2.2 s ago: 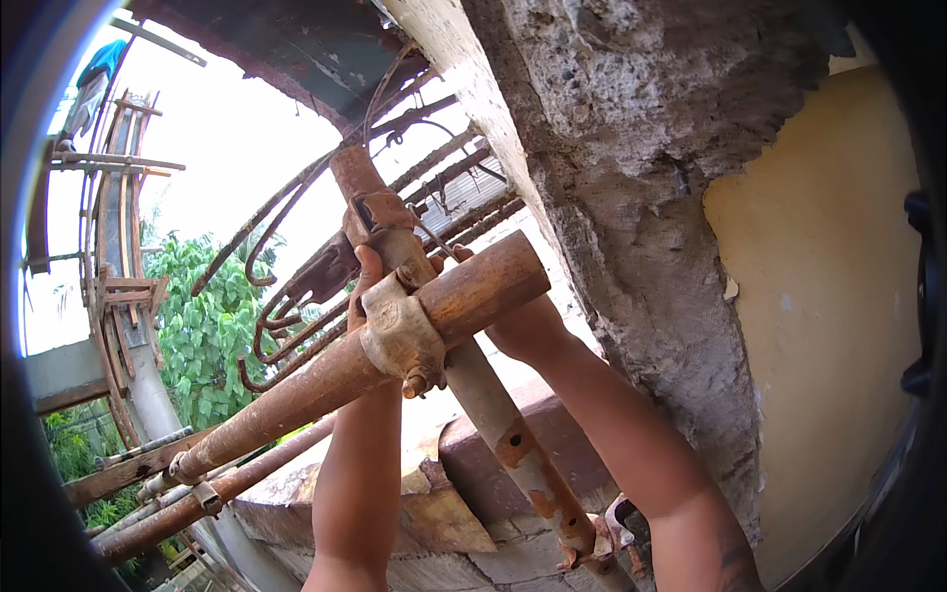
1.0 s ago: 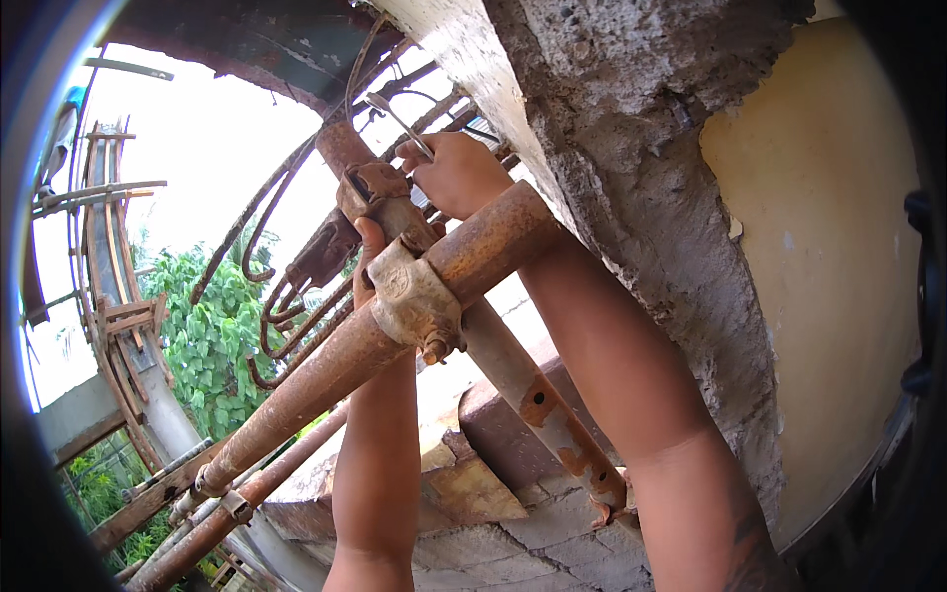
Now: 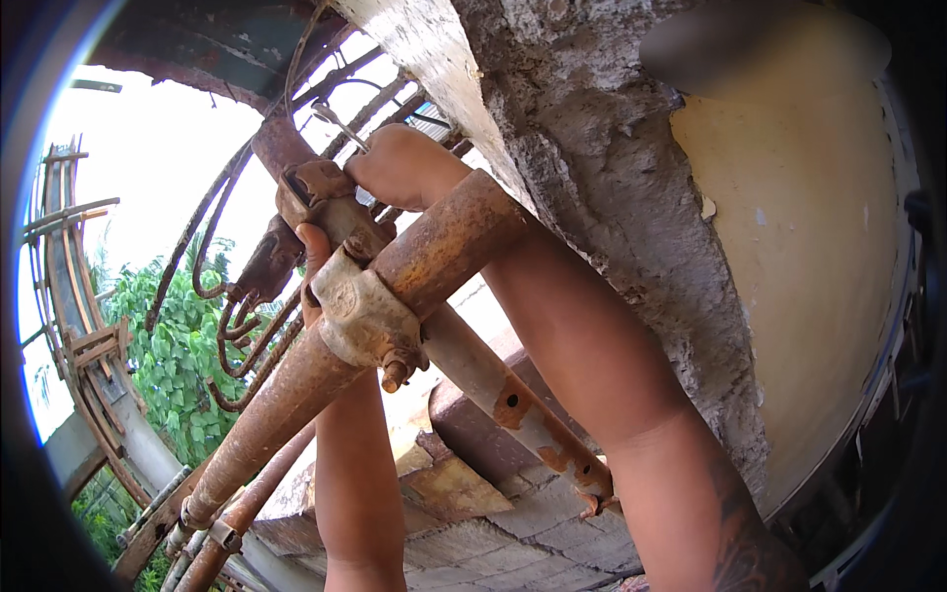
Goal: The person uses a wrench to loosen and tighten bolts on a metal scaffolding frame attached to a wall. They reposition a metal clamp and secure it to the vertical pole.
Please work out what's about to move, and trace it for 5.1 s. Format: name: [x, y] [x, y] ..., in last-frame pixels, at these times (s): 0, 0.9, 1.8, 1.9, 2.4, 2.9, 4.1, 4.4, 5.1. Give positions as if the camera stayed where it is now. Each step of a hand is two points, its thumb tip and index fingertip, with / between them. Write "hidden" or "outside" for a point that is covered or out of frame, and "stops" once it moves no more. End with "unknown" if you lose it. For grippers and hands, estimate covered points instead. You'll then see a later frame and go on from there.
silver combination wrench: [360, 144] [354, 155] [409, 180] [408, 190] [404, 201] [406, 220] [406, 225] [400, 227] [464, 184]
right hand: [351, 167]/[376, 179] [342, 179]/[370, 186] [397, 197]/[419, 186] [396, 229]/[422, 191] [404, 200]/[403, 191] [404, 218]/[383, 194] [483, 297]/[470, 281] [479, 293]/[462, 266] [531, 256]/[526, 245]

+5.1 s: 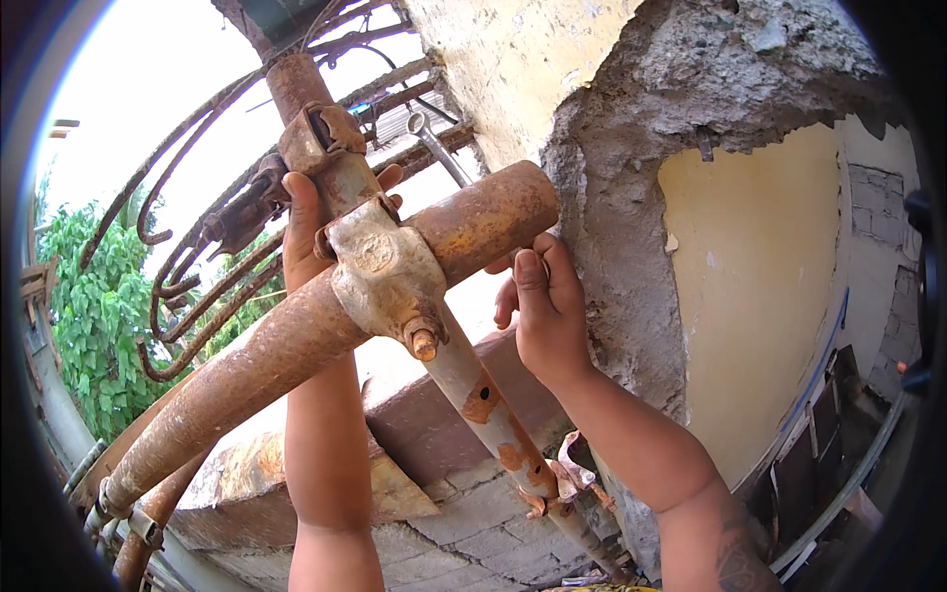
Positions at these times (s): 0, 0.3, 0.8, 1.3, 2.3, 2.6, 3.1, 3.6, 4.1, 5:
silver combination wrench: [462, 178] [571, 315] [494, 164] [442, 140] [423, 150] [411, 97] [388, 43] [390, 20] [385, 37] [428, 163]
left hand: [274, 190]/[354, 153] [277, 191]/[351, 152] [274, 185]/[349, 144] [283, 179]/[355, 144] [283, 189]/[350, 151] [295, 189]/[362, 152] [319, 177]/[367, 157] [331, 171]/[368, 156] [335, 170]/[366, 143] [311, 190]/[356, 149]
right hand: [515, 258]/[504, 248] [601, 413]/[612, 381] [571, 211]/[567, 191] [474, 135]/[489, 143] [481, 155]/[498, 134] [458, 53]/[474, 30] outside outside outside [488, 190]/[511, 166]

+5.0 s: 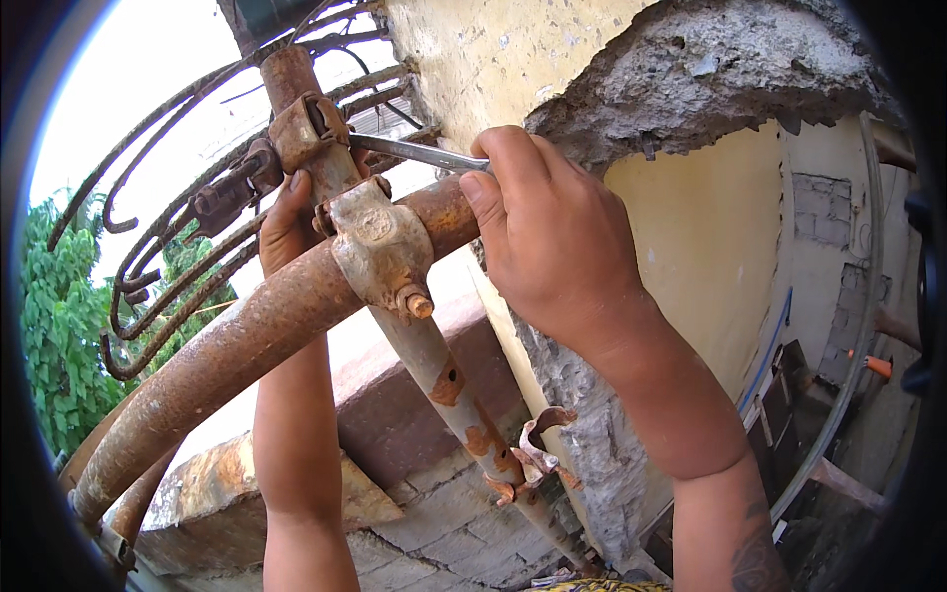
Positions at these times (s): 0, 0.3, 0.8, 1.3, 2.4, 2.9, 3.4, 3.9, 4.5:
silver combination wrench: [422, 152] [420, 109] [410, 103] [384, 66] [391, 15] [376, 35] [354, 72] [346, 93] [418, 166]
left hand: [295, 177]/[337, 143] [294, 177]/[335, 134] [297, 177]/[336, 151] [314, 179]/[325, 142] [342, 169]/[349, 136] [331, 169]/[334, 139] [309, 168]/[342, 133] [296, 164]/[342, 137] [289, 176]/[330, 133]
right hand: [472, 178]/[492, 159] [465, 96]/[472, 81] [448, 55]/[463, 54] outside outside outside outside outside [456, 195]/[467, 157]

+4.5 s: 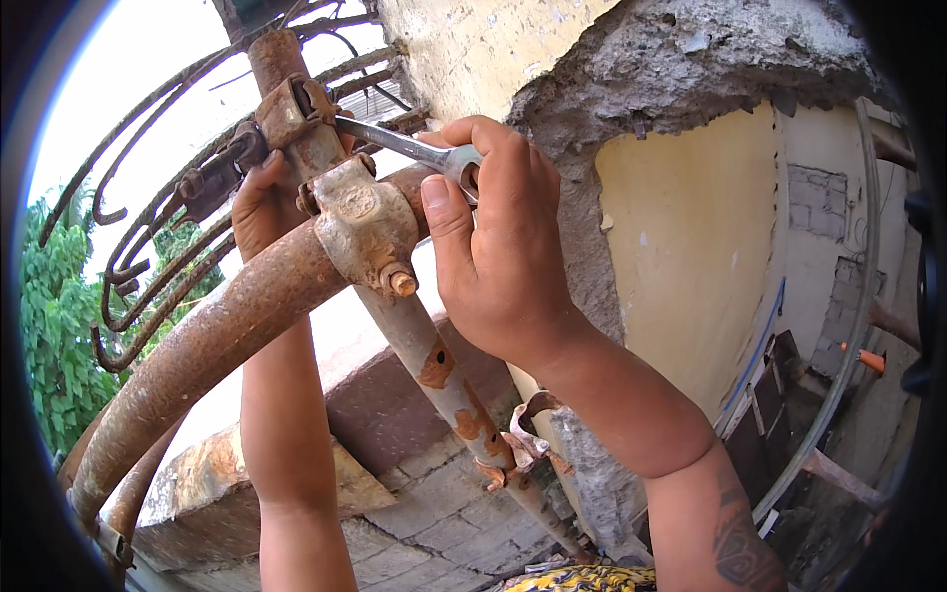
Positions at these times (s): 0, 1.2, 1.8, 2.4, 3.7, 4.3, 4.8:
silver combination wrench: [402, 144] [369, 28] [372, 9] outside [388, 135] [402, 105] [393, 72]
left hand: [274, 159]/[316, 114] [301, 158]/[316, 126] [320, 154]/[325, 118] [312, 147]/[323, 116] [295, 143]/[330, 117] [302, 145]/[329, 112] [306, 144]/[322, 118]
right hand: [441, 173]/[453, 134] outside outside outside [460, 115]/[463, 106] [488, 64]/[484, 47] outside

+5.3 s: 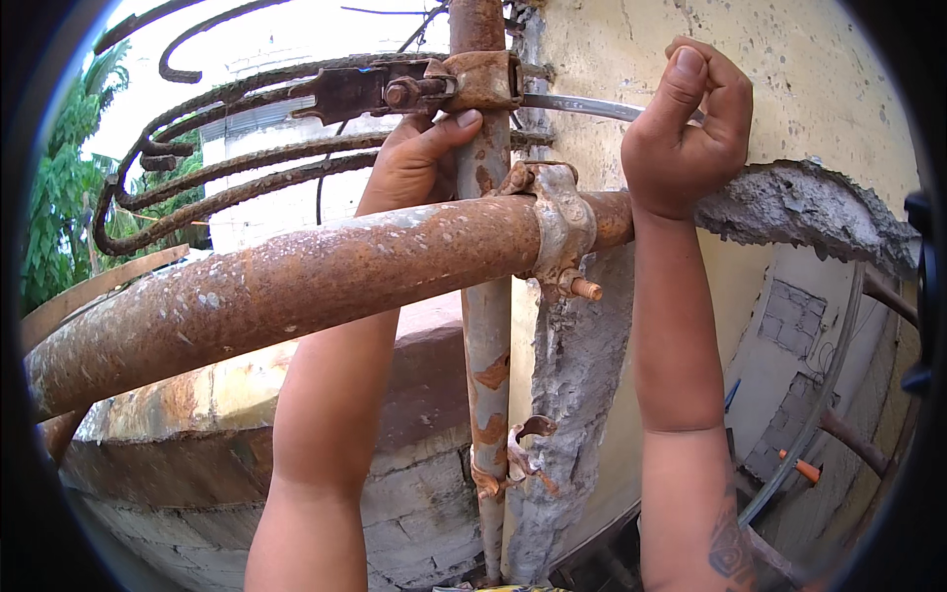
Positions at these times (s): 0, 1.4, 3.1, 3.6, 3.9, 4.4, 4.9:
silver combination wrench: [595, 107] [519, 11] [587, 176] [606, 145] [592, 148] [602, 138] [606, 132]
left hand: [473, 114]/[475, 88] [481, 118]/[486, 93] [459, 119]/[485, 114] [452, 112]/[480, 107] [447, 109]/[482, 104] [434, 111]/[457, 107] [465, 119]/[460, 96]
right hand: [695, 50]/[693, 47] outside [605, 188]/[616, 166] [634, 167]/[635, 162] [627, 165]/[625, 156] [648, 135]/[662, 113] [681, 103]/[688, 88]

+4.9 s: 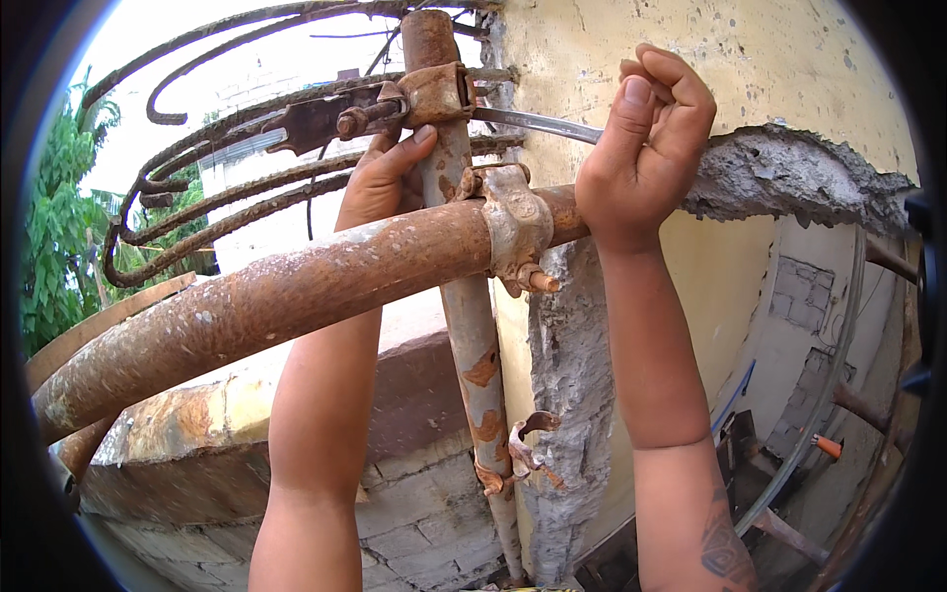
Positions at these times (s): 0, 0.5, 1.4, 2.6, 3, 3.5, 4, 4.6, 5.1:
silver combination wrench: [555, 126] [542, 108] [557, 36] [495, 11] [482, 10] [510, 10] outside [520, 47] [596, 158]
left hand: [427, 132]/[424, 109] [432, 128]/[428, 107] [302, 202]/[329, 167] [169, 289]/[181, 317] [172, 287]/[176, 318] [181, 276]/[185, 319] [179, 281]/[186, 316] [168, 309]/[172, 319] [371, 166]/[341, 109]
right hand: [628, 85]/[633, 68] [624, 35]/[618, 28] outside outside outside outside outside outside/[469, 9] [581, 142]/[564, 129]

